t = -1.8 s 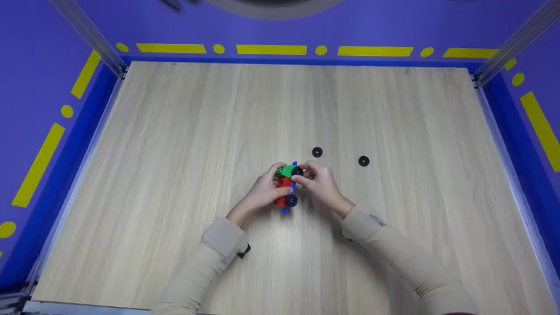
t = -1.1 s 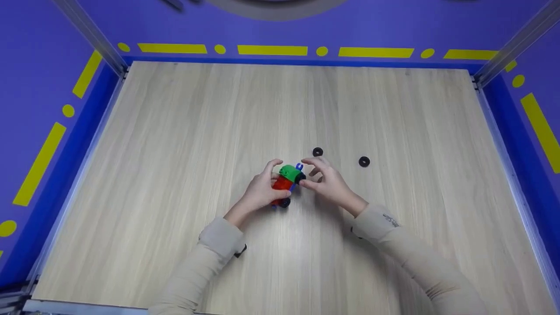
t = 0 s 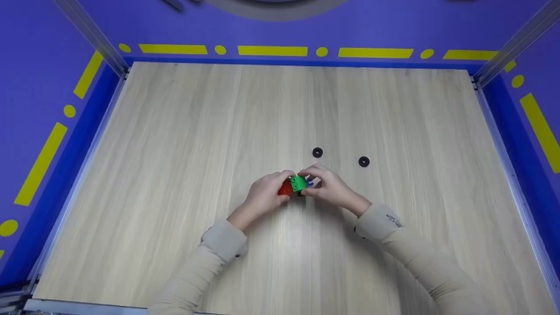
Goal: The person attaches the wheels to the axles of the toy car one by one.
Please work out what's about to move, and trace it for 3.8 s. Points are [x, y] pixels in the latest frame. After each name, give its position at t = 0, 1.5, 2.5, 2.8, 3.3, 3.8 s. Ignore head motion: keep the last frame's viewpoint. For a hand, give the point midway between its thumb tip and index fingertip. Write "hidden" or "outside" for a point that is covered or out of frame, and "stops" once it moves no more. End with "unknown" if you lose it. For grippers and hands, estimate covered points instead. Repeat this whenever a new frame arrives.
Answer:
left hand: [295, 190] [280, 178] [284, 169] stops

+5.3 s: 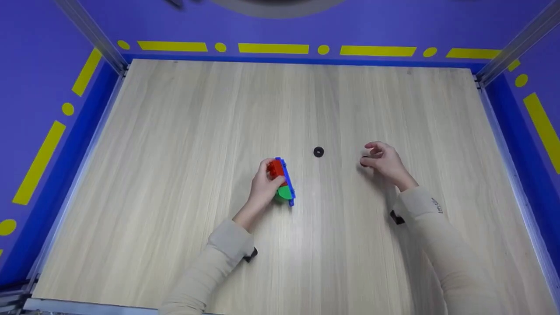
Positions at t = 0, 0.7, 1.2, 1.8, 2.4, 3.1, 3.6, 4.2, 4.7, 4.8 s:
black toy wheel: [365, 161] [365, 161] [366, 160] [364, 162] [358, 159] [347, 162] [335, 165] [324, 170] [317, 172] [315, 173]
right hand: [364, 157] [366, 165] [366, 165] [365, 164] [358, 164] [348, 166] [337, 170] [325, 175] [318, 177] [316, 178]

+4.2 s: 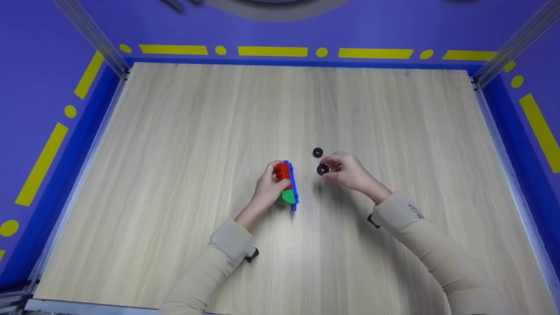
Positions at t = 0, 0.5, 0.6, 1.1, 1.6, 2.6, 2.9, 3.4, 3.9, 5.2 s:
black toy wheel: [323, 170] [316, 171] [314, 172] [308, 172] [305, 171] stops
left hand: [288, 173] [291, 173] [291, 174] [293, 174] [295, 174] [298, 175] stops
right hand: [324, 175] [317, 177] [315, 178] [310, 178] [307, 177] [303, 175] [303, 175] [303, 175] [303, 174] [303, 178]

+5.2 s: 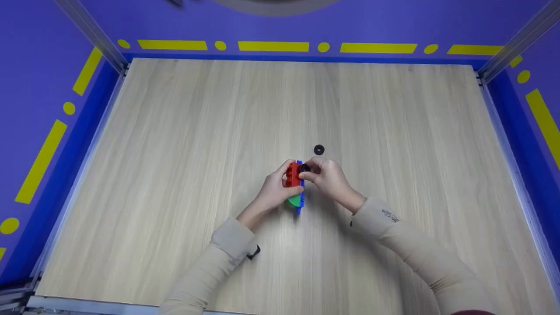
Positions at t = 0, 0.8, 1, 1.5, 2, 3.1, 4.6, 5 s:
right hand: [304, 176] [305, 178] [305, 179] [305, 180] [306, 181] [306, 181] [324, 149] [322, 151]

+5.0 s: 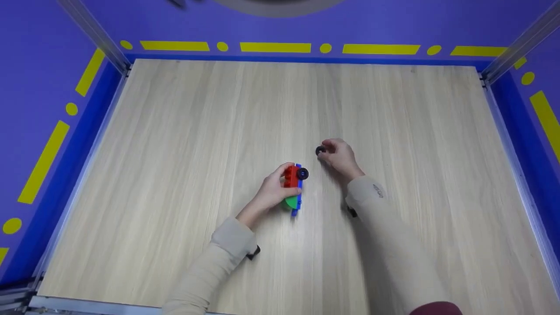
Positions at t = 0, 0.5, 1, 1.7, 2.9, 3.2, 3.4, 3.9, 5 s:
black toy wheel: [320, 151] [321, 150] [321, 151] [320, 157] [316, 172] [315, 177] [312, 182] [308, 190] [303, 196]
right hand: [324, 153] [322, 154] [322, 155] [322, 161] [317, 176] [316, 181] [314, 186] [309, 194] [304, 200]

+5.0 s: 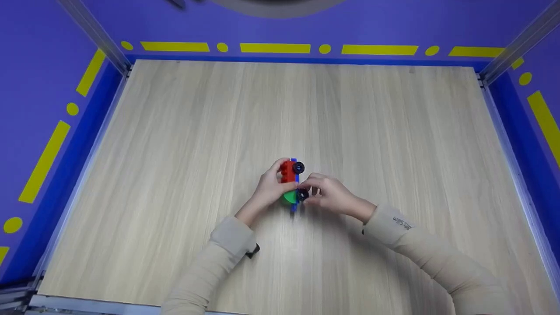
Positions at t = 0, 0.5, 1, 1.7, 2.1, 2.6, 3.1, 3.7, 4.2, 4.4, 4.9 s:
red, green and blue toy car: [291, 182] [289, 180] [289, 180] [288, 179] [289, 179] [287, 178] stops
black toy wheel: [298, 167] [295, 166] [295, 165] [294, 162] [293, 162] [291, 161] stops
black toy wheel: [302, 194] [299, 194] [298, 192] [299, 191] [299, 191] [299, 190] [297, 186] [295, 184] [294, 186] stops
left hand: [296, 174] [295, 172] [294, 172] [293, 170] [293, 170] [291, 169] stops
right hand: [304, 199] [301, 196] [301, 196] [301, 195] [301, 195] [300, 194] [297, 191] [295, 190] [295, 191] stops

